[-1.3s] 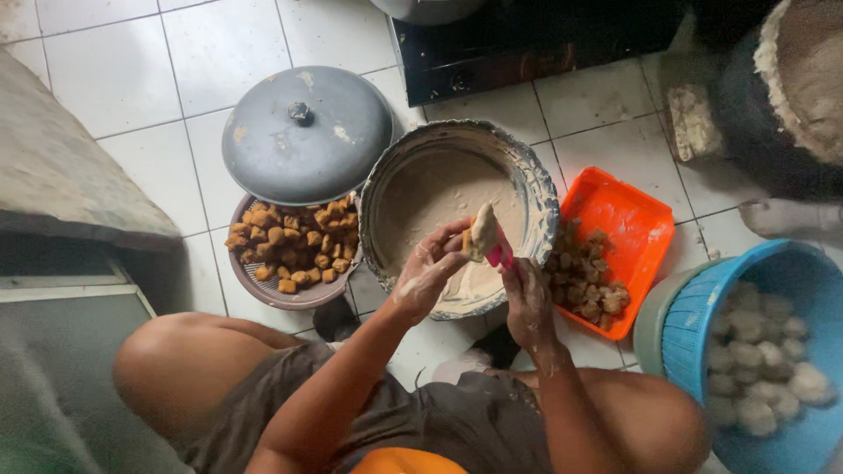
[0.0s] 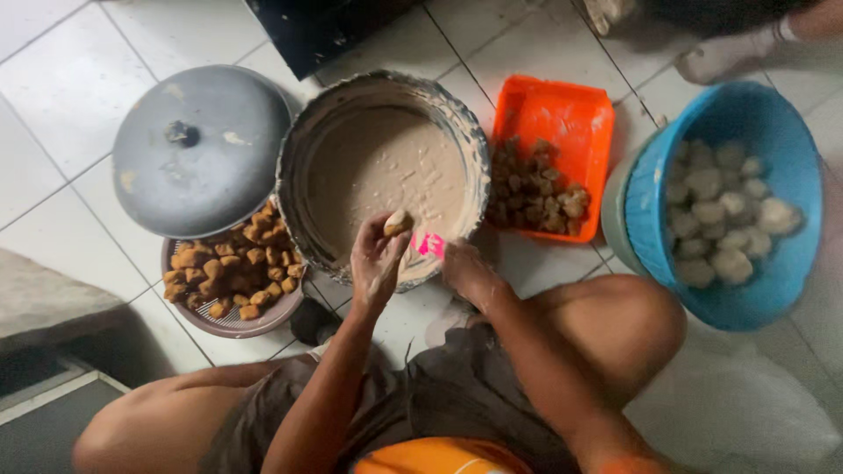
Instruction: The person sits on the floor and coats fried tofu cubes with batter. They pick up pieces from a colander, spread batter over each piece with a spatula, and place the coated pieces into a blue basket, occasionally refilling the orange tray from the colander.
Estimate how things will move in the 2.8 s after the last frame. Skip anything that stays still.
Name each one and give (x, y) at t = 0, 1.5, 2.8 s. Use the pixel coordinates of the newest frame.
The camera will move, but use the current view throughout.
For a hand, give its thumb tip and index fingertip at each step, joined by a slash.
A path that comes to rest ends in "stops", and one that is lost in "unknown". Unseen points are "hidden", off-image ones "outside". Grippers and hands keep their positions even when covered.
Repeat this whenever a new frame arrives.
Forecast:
orange plastic tray: (551, 158) (549, 90) outside
batch of batter-coated tofu pieces: (533, 190) (555, 112) outside
left hand: (411, 234)/(402, 217) (267, 275)/(260, 239) (415, 266)/(410, 260)
right hand: (437, 260)/(446, 251) (567, 126)/(550, 118) outside

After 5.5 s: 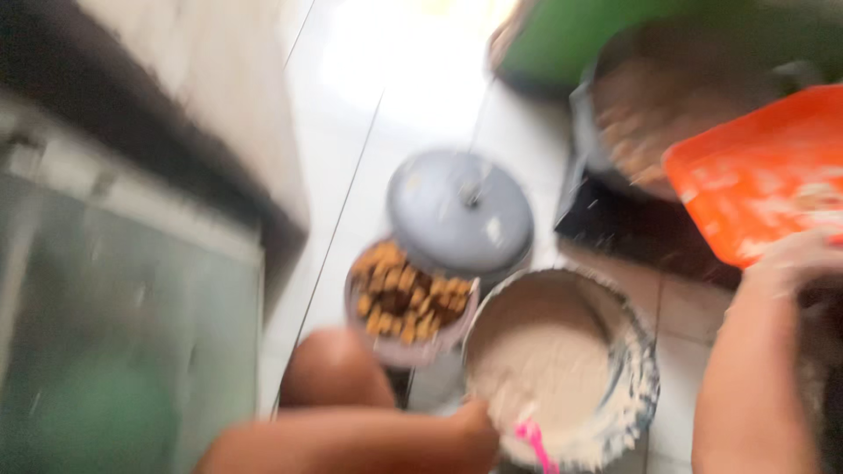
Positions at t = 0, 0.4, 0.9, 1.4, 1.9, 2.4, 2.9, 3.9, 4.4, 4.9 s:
orange plastic tray: hidden (784, 129) (802, 117) (774, 448) outside (674, 454) (659, 449) stops
pink spatula: (532, 438) (532, 438) (532, 438) (532, 438) (532, 438) (532, 438) (516, 438) (479, 433) (544, 434) (597, 458)
fried tofu cube: hidden hidden hidden hidden hidden hidden (454, 336) (451, 406) (505, 432) (558, 458)
left hand: (501, 468)/(487, 447) (491, 456)/(475, 435) (476, 442)/(467, 425) (443, 435)/(446, 424) (416, 353)/(413, 345) (386, 287)/(390, 274) (459, 341)/(457, 329) (447, 426)/(454, 408) (505, 447)/(516, 447) (555, 468)/(557, 438)

